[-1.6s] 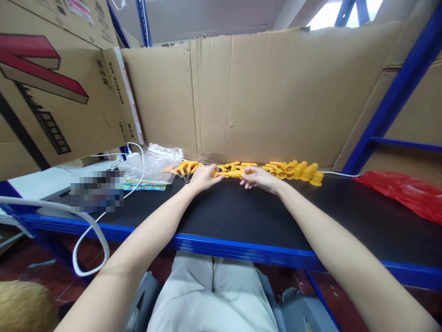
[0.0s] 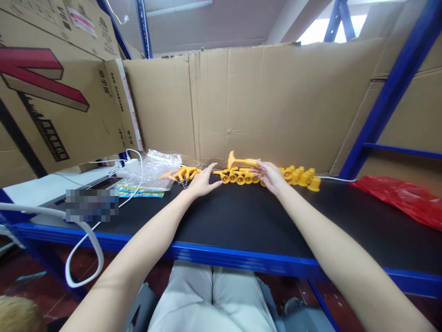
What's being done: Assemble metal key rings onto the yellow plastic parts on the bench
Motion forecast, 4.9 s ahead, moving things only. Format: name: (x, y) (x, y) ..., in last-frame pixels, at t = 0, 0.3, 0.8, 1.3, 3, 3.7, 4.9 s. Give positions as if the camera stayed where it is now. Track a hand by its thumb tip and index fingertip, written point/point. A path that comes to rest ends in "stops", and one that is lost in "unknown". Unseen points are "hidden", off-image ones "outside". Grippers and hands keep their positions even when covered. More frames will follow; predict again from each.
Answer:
assembled yellow plastic corkscrew: (246, 161) (271, 164) (269, 171) (267, 172) hidden hidden hidden
yellow T-handle with metal spiral: hidden hidden hidden (199, 180) (207, 181) (207, 184) (209, 187)
yellow bell-shaped plastic sleeve: (315, 184) (315, 184) (315, 184) (315, 184) (315, 184) (313, 187) (253, 187)
left hand: (221, 183)/(218, 164) (220, 185)/(220, 174) (218, 186)/(219, 181) (171, 155)/(155, 146) (203, 182)/(207, 181) (205, 184)/(211, 182) (207, 187)/(204, 187)
right hand: (256, 162)/(258, 163) (273, 170)/(275, 164) (274, 176)/(275, 169) (271, 174)/(273, 166) (318, 178)/(315, 172) (313, 182)/(315, 182) (255, 196)/(257, 189)

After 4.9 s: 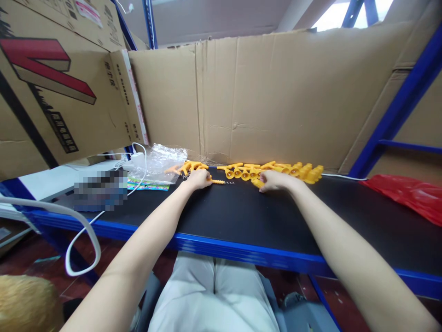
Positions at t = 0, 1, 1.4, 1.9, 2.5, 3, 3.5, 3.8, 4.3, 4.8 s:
yellow T-handle with metal spiral: (214, 182) (219, 181) (219, 179) (220, 177) (220, 176) (221, 176) (221, 175) (220, 175) (220, 175) (238, 164)
yellow bell-shaped plastic sleeve: (259, 183) (239, 183) (241, 180) (241, 176) (241, 175) (242, 176) (242, 176) (242, 176) (241, 176) (258, 162)
left hand: (211, 182)/(209, 182) (219, 185)/(220, 177) (220, 182)/(221, 179) (221, 181)/(222, 177) (223, 180)/(222, 174) (226, 181)/(223, 174) (226, 181)/(223, 173) (224, 181)/(222, 173) (224, 180)/(222, 172) (223, 178)/(222, 161)
right hand: (260, 192)/(263, 185) (243, 187)/(241, 179) (243, 185)/(241, 178) (243, 180)/(245, 175) (244, 180)/(247, 174) (245, 176)/(248, 178) (245, 170)/(248, 184) (245, 170)/(245, 181) (243, 177)/(244, 179) (263, 160)/(264, 162)

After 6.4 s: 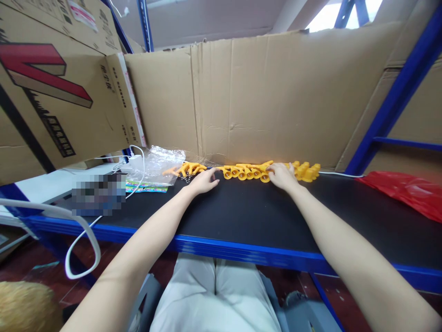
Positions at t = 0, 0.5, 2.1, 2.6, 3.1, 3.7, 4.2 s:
yellow bell-shaped plastic sleeve: hidden hidden hidden (252, 186) (249, 182) (237, 184) (238, 179)
left hand: (218, 181)/(221, 172) (219, 182)/(221, 174) (195, 168)/(197, 169) (216, 167)/(215, 169) (223, 184)/(223, 180) (215, 183)/(213, 181) (217, 185)/(218, 179)
right hand: (273, 171)/(267, 172) (303, 175)/(302, 165) unknown

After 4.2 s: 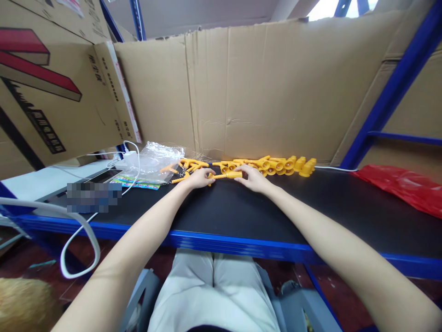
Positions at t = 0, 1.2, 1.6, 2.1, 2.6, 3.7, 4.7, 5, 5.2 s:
yellow T-handle with metal spiral: (214, 176) (213, 172) (213, 171) (214, 171) (215, 171) (216, 170) (215, 171) (218, 169) (234, 149)
yellow bell-shaped plastic sleeve: (235, 174) (235, 171) (235, 171) (237, 170) (236, 171) (237, 171) (235, 170) (238, 167) (254, 150)
left hand: (214, 180)/(215, 175) (215, 175)/(215, 173) (215, 174)/(216, 171) (216, 174)/(217, 169) (219, 175)/(216, 170) (221, 175)/(218, 169) (221, 176)/(218, 169) (223, 177)/(221, 162) (217, 171)/(217, 158)
right hand: (236, 178)/(234, 173) (240, 175)/(239, 167) (238, 170)/(239, 169) (240, 166)/(239, 174) (240, 169)/(242, 176) (240, 166)/(243, 178) (239, 169)/(237, 173) (243, 163)/(241, 165) (259, 149)/(259, 151)

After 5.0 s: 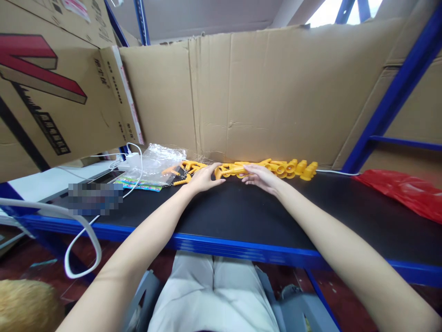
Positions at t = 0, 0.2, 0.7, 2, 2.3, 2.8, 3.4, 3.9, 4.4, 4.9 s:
yellow T-handle with metal spiral: (220, 172) (236, 152) (260, 163) hidden hidden hidden hidden hidden hidden hidden
yellow bell-shaped plastic sleeve: (239, 171) (256, 154) (263, 167) hidden hidden hidden hidden hidden hidden hidden
yellow T-handle with metal spiral: hidden hidden hidden hidden hidden hidden (195, 169) (196, 158) (201, 165) (204, 166)
yellow bell-shaped plastic sleeve: hidden hidden hidden hidden (305, 172) (305, 183) (258, 187) (248, 174) (235, 176) (233, 176)
left hand: (224, 180)/(222, 165) (219, 174)/(218, 161) (212, 175)/(213, 172) (212, 178)/(212, 178) (210, 177)/(212, 177) (189, 186)/(194, 179) (191, 175)/(196, 166) (197, 163)/(195, 153) (203, 163)/(199, 160) (206, 165)/(202, 163)
right hand: (244, 167)/(243, 169) (260, 153)/(260, 154) (260, 168)/(259, 161) unknown

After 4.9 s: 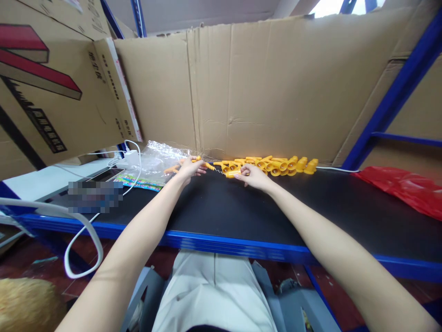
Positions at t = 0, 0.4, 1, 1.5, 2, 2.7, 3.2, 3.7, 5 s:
yellow T-handle with metal spiral: (203, 163) (203, 164) (212, 172) stops
left hand: (206, 163)/(202, 161) (207, 163)/(203, 161) (219, 173)/(213, 174) (215, 175)/(212, 173) (216, 176)/(213, 174) (215, 177)/(214, 175) (214, 178)/(213, 174) (213, 176)/(213, 173) (220, 177)/(212, 175)
right hand: (233, 177)/(241, 174) (232, 173)/(240, 174) (236, 168)/(240, 170) (236, 173)/(239, 166) (236, 168)/(239, 175) (239, 163)/(242, 179) (236, 170)/(238, 178) (237, 173)/(235, 170) (237, 174)/(236, 168)

